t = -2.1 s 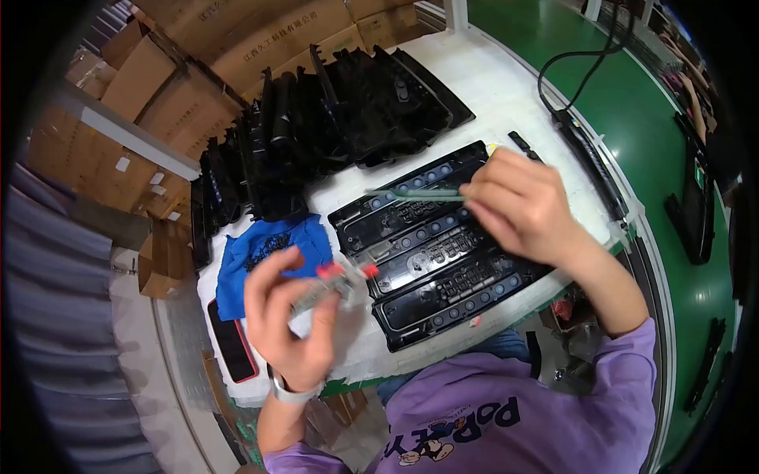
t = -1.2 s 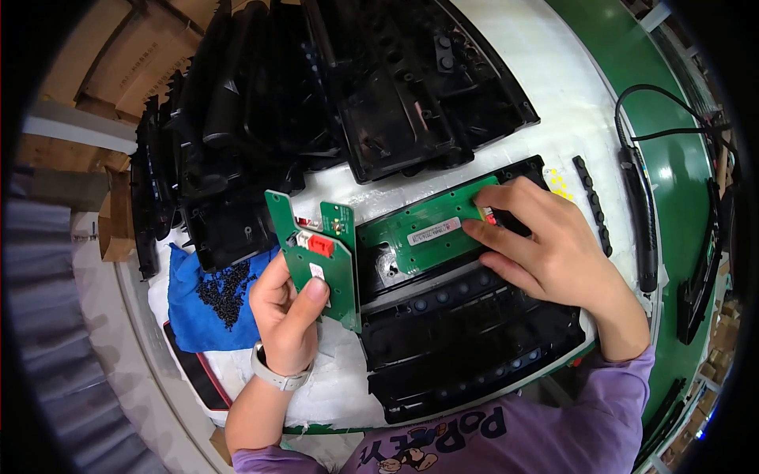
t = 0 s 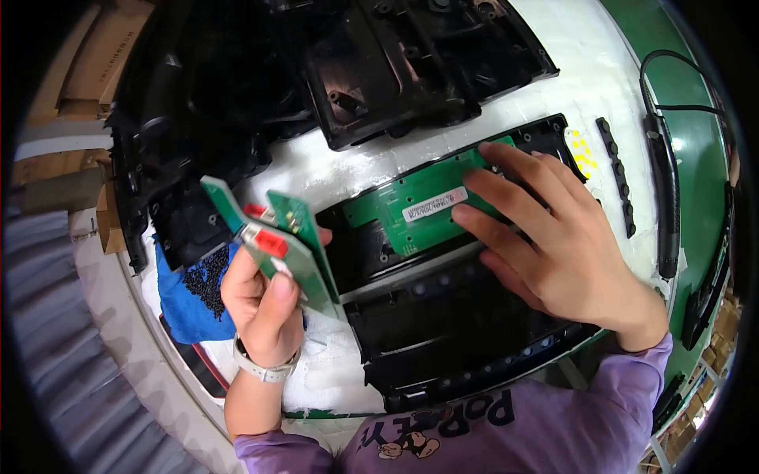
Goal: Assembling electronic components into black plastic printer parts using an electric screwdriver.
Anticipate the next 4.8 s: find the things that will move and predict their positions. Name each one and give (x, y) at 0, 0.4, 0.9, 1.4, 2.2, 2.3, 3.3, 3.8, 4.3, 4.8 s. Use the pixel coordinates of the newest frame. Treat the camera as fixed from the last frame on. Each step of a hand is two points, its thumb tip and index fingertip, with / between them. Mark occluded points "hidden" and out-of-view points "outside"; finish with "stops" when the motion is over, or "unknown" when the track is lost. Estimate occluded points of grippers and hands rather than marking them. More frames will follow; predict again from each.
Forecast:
green circuit board: (282, 258) (360, 265) (411, 332) (426, 330) (476, 290) (477, 282) (474, 275) (481, 266) (484, 265) (489, 264)
green circuit board: (302, 235) (428, 231) (366, 357) (383, 343) (336, 264) (357, 270) (365, 268) (372, 267) (371, 269) (366, 264)
left hand: (281, 279)/(300, 254) (357, 301)/(349, 268) (360, 342)/(410, 290) (389, 309)/(409, 288) (288, 272)/(303, 247) (315, 278)/(328, 253) (324, 277)/(335, 254) (329, 275)/(338, 252) stops
right hand: (506, 258)/(472, 213) (487, 317)/(453, 328) (485, 355)/(464, 349) (485, 357)/(474, 354) (510, 306)/(515, 309) (515, 297)/(518, 300) (515, 303)/(537, 301) (522, 295)/(501, 277) (523, 293)/(506, 277) (525, 294)/(514, 282)

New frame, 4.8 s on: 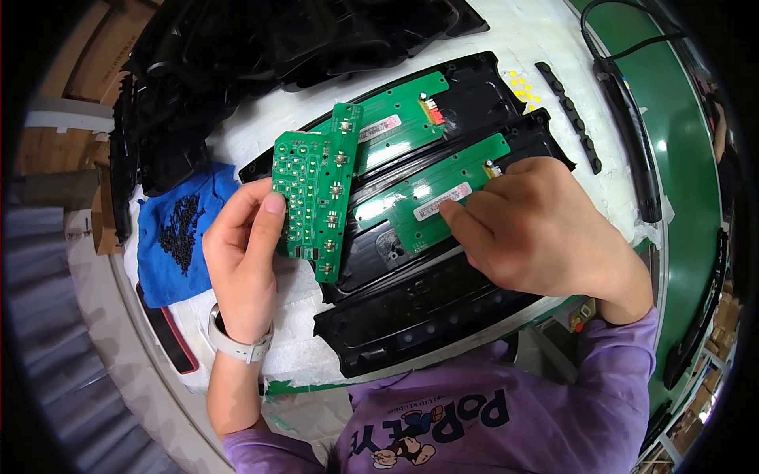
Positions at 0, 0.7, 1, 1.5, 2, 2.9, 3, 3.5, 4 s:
green circuit board: (312, 193) (312, 195) (295, 188) (406, 394) (471, 310) (464, 289) (466, 288) (466, 286) (477, 293)
left hand: (277, 199)/(290, 184) (275, 199)/(286, 183) (248, 217)/(253, 195) (389, 366)/(385, 348) (426, 385)/(465, 293) (409, 350)/(430, 314) (410, 350)/(433, 313) (414, 342)/(430, 308) (193, 251)/(181, 240)
right hand: (483, 227)/(466, 210) (475, 244)/(489, 238) (487, 217)/(502, 210) (416, 372)/(358, 344) (494, 300)/(489, 277) (492, 292)/(486, 254) (495, 287)/(487, 256) (504, 280)/(492, 255) (517, 278)/(521, 242)

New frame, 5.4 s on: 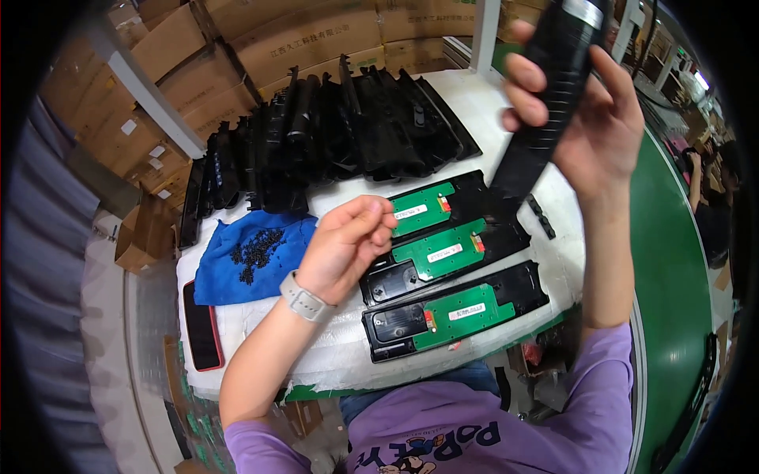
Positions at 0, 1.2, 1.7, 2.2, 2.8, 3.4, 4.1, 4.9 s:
black electric screwdriver: (551, 89) (495, 123) (474, 92) (454, 96) (427, 97) (480, 116) (458, 109) (386, 97)
handful of small black screws: (375, 229) (365, 247) (353, 238) (336, 228) (356, 230) (353, 228) (339, 225) (336, 224)
left hand: (378, 204)/(390, 207) (398, 246)/(400, 237) (383, 231)/(389, 225) (363, 216)/(371, 212) (378, 225)/(387, 223) (378, 223)/(386, 213) (371, 212)/(375, 207) (363, 211)/(367, 208)
right hand: (599, 46)/(506, 26) (523, 75)/(474, 70) (451, 64)/(435, 75) (422, 84)/(424, 96) (390, 114)/(407, 128) (501, 57)/(459, 53) (463, 54)/(440, 63) (351, 111)/(367, 124)

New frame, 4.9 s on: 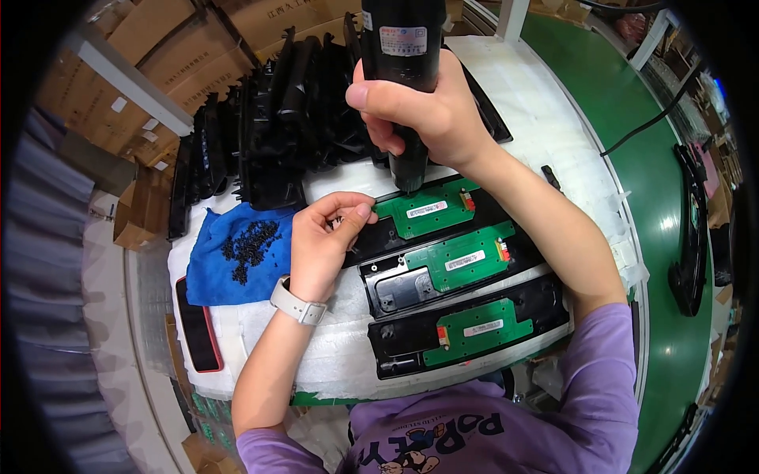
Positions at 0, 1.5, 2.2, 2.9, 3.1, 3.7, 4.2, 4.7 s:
black electric screwdriver: (403, 77) (493, 111) (469, 87) (429, 98) (487, 88) (543, 108) (515, 108) (454, 116)
handful of small black screws: (336, 222) (352, 244) (334, 220) (346, 233) (346, 231) (359, 236) (352, 235) (327, 222)
left hand: (368, 206)/(372, 201) (382, 238)/(385, 227) (333, 199)/(347, 187) (350, 197)/(369, 208) (360, 209)/(369, 209) (374, 226)/(384, 210) (372, 221)/(383, 209) (328, 190)/(345, 192)
right hand: (352, 95)/(374, 111) (524, 24)/(475, 28) (416, 93)/(409, 89) (367, 139)/(387, 143) (437, 82)/(415, 84) (592, 57)/(511, 28) (552, 34)/(490, 24) (396, 139)/(391, 127)

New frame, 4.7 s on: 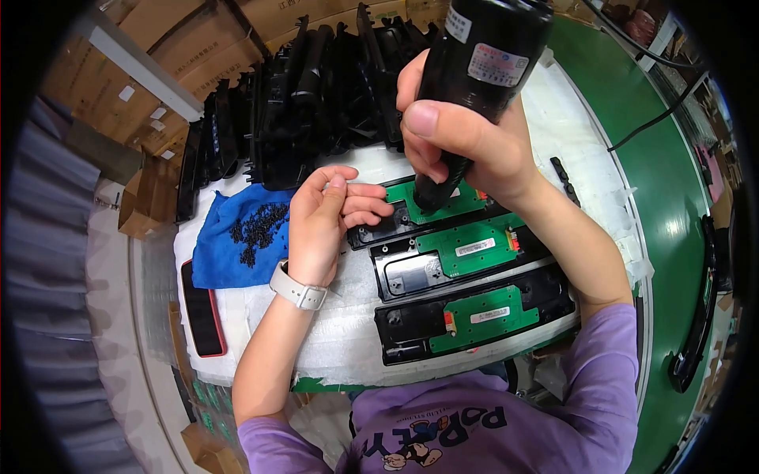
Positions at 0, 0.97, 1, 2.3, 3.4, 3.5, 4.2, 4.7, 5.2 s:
black electric screwdriver: (470, 95) (572, 86) (571, 85) (502, 67) (487, 90) (536, 78) (599, 117) (565, 114) (503, 88)
handful of small black screws: (338, 204) (356, 215) (356, 215) (342, 205) (351, 213) (349, 213) (373, 226) (377, 228) (346, 209)
left hand: (339, 172)/(357, 175) (373, 188)/(384, 196) (375, 191)/(385, 201) (345, 182)/(360, 174) (372, 186)/(380, 203) (360, 180)/(374, 200) (394, 205)/(403, 213) (392, 210)/(406, 218) (346, 184)/(362, 176)
right hand: (415, 113)/(408, 105) (613, 42)/(541, 9) (616, 42)/(544, 9) (460, 62)/(459, 75) (435, 124)/(442, 121) (490, 85)/(479, 99) (644, 69)/(580, 27) (603, 56)/(541, 33) (455, 92)/(450, 103)

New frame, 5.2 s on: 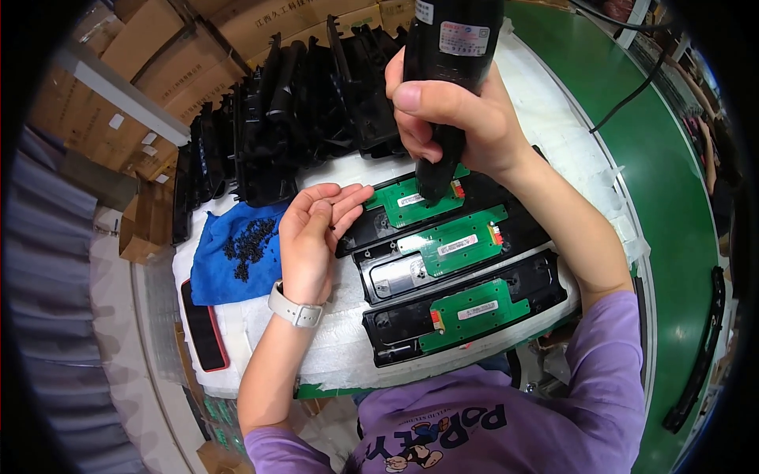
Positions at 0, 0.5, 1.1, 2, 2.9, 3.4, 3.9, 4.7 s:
black electric screwdriver: (451, 83) (427, 96) (516, 84) (504, 97) (494, 81) (483, 96) (499, 104) (527, 120)
handful of small black screws: (327, 218) (328, 224) (337, 223) (355, 239) (326, 220) (329, 219) (360, 240) (367, 244)
left hand: (325, 195)/(341, 186) (325, 187)/(348, 199) (360, 203)/(366, 209) (391, 232)/(395, 222) (349, 198)/(361, 212) (358, 205)/(364, 197) (395, 235)/(402, 221) (391, 234)/(398, 221)
right hand: (400, 95)/(403, 106) (376, 137)/(389, 142) (512, 48)/(451, 57) (532, 29)/(451, 28) (453, 85)/(451, 96) (423, 134)/(436, 134) unknown

